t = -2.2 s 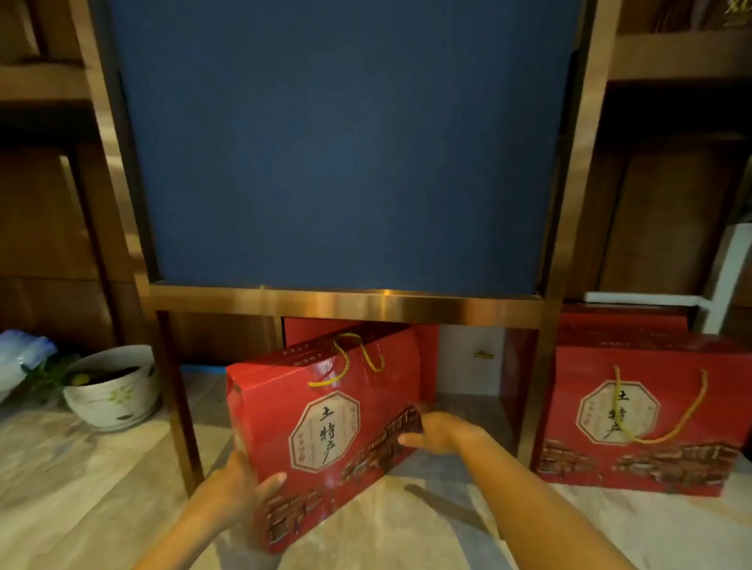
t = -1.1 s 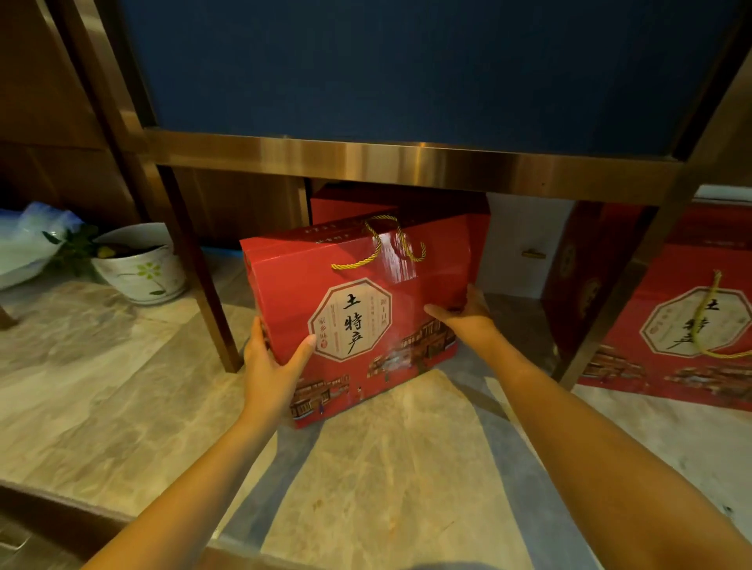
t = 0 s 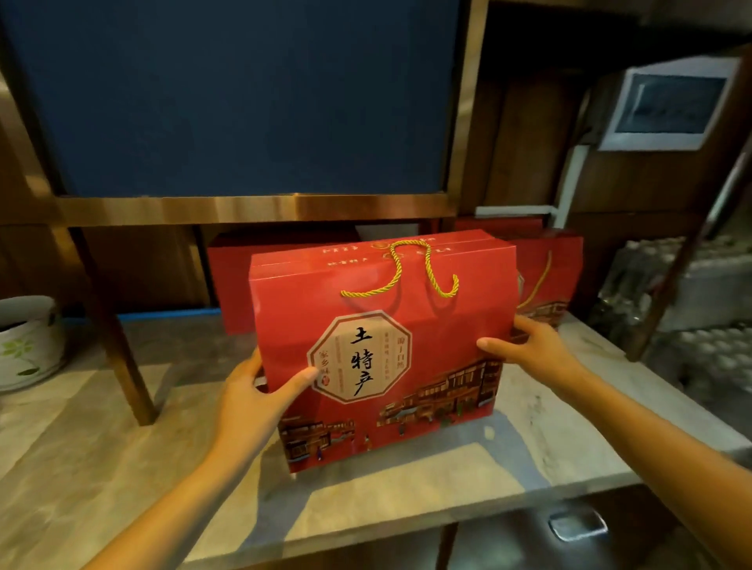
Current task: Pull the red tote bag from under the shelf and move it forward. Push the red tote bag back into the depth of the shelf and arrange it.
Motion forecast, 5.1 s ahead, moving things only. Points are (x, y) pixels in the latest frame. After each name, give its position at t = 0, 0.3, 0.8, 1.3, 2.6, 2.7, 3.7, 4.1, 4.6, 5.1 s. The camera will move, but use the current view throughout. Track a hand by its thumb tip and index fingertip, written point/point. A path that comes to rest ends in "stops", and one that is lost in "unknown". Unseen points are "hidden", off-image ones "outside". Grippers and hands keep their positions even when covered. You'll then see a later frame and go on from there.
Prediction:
red gift tote with yellow rope handles: (385, 350) (488, 354) (542, 351) (507, 349) (536, 340) (531, 340) (527, 341) (529, 343) (522, 343) (522, 343)
left hand: (319, 366)/(301, 351) (447, 369)/(417, 340) (540, 342)/(509, 323) (517, 337)/(493, 321) (590, 264)/(526, 229) (583, 274)/(528, 237) (571, 280)/(526, 237) (579, 281)/(526, 242) (546, 239)/(489, 233) (551, 240)/(488, 233)
right hand: (476, 341)/(481, 325) (587, 349)/(587, 329) (650, 335)/(649, 320) (617, 331)/(616, 313) (570, 226)/(553, 218) (560, 238)/(540, 223) (578, 245)/(541, 228) (582, 243)/(539, 229) (540, 212)/(522, 208) (531, 236)/(513, 220)

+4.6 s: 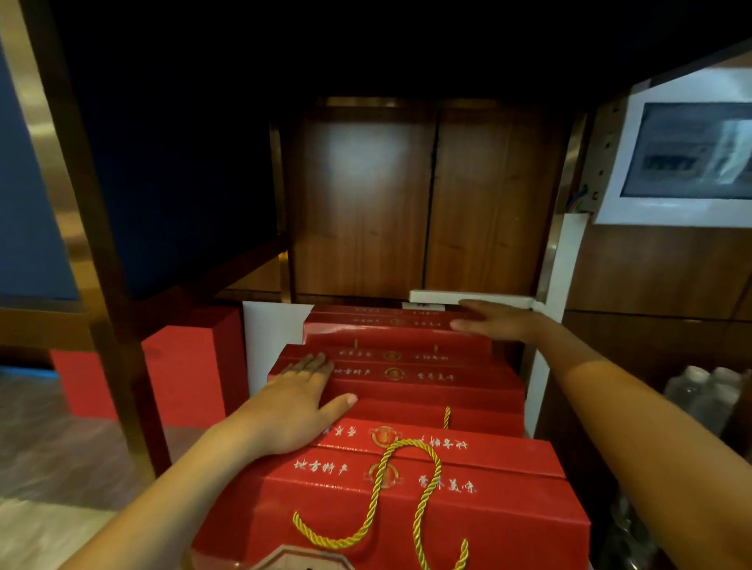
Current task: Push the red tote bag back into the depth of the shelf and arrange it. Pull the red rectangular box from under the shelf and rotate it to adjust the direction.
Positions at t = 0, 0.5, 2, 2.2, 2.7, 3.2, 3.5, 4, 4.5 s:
red rectangular box with black band: (165, 374) (165, 374) (165, 374) (165, 374) (165, 374) (165, 374) (165, 374) (153, 363) (145, 374)
left hand: (367, 397)/(338, 351) (365, 405)/(338, 350) (163, 511)/(225, 433) outside/(63, 504) outside (25, 500)/(45, 458) (30, 446)/(25, 413) (84, 401)/(72, 385) (75, 401)/(80, 392)
right hand: (445, 322)/(454, 305) (450, 354)/(441, 320) (221, 500)/(234, 433) outside/(34, 508) outside/(80, 527) (125, 468)/(181, 440) (155, 430)/(199, 402) (172, 414)/(223, 394) (165, 406)/(221, 399)

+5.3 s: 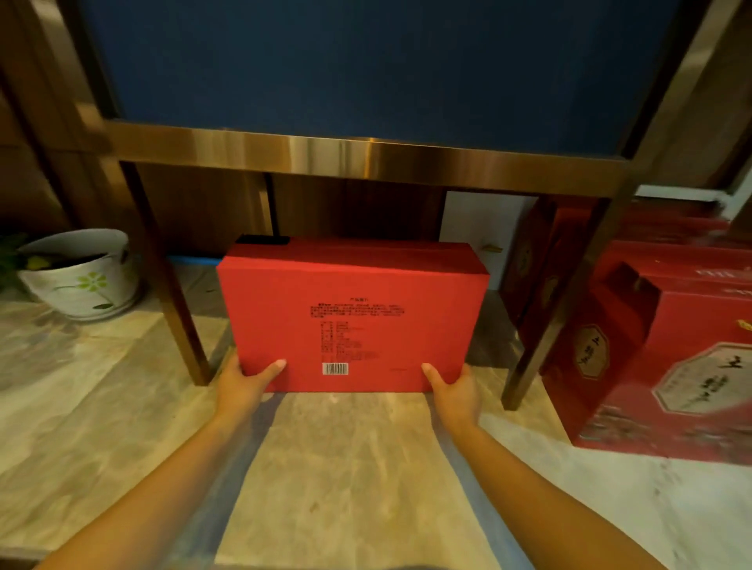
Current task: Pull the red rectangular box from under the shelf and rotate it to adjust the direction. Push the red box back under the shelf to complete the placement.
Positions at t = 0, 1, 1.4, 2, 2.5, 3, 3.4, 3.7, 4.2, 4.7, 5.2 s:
red rectangular box with black band: (353, 323) (359, 428) (345, 437) (301, 454) (339, 474) (401, 432) (406, 419) (421, 411) (377, 383) (364, 320) (373, 323)
left hand: (286, 359)/(266, 346) (220, 356)/(183, 280) (214, 418)/(224, 306) (243, 532)/(255, 397) (322, 411)/(358, 398) (420, 433)/(407, 376) (451, 437)/(430, 376) (346, 361)/(331, 332) (252, 315)/(271, 330) (273, 297)/(279, 286) (288, 314)/(292, 296)
right hand: (426, 362)/(445, 360) (471, 363)/(519, 328) (327, 418)/(326, 283) (373, 393)/(349, 287) (312, 518)/(363, 385) (519, 457)/(515, 372) (429, 484)/(562, 411) (496, 429)/(597, 378) (534, 366)/(532, 330) (486, 293)/(492, 282) (482, 315)/(495, 296)

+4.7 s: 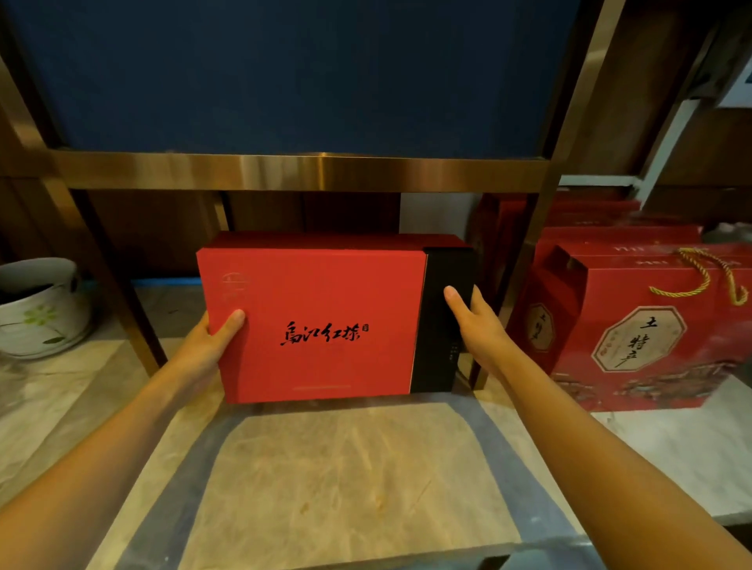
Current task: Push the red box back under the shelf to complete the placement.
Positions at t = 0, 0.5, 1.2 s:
left hand: (243, 310)/(247, 299) (259, 325)/(261, 307) (263, 371)/(257, 350)
right hand: (444, 286)/(448, 274) (443, 306)/(453, 287) (434, 368)/(443, 350)

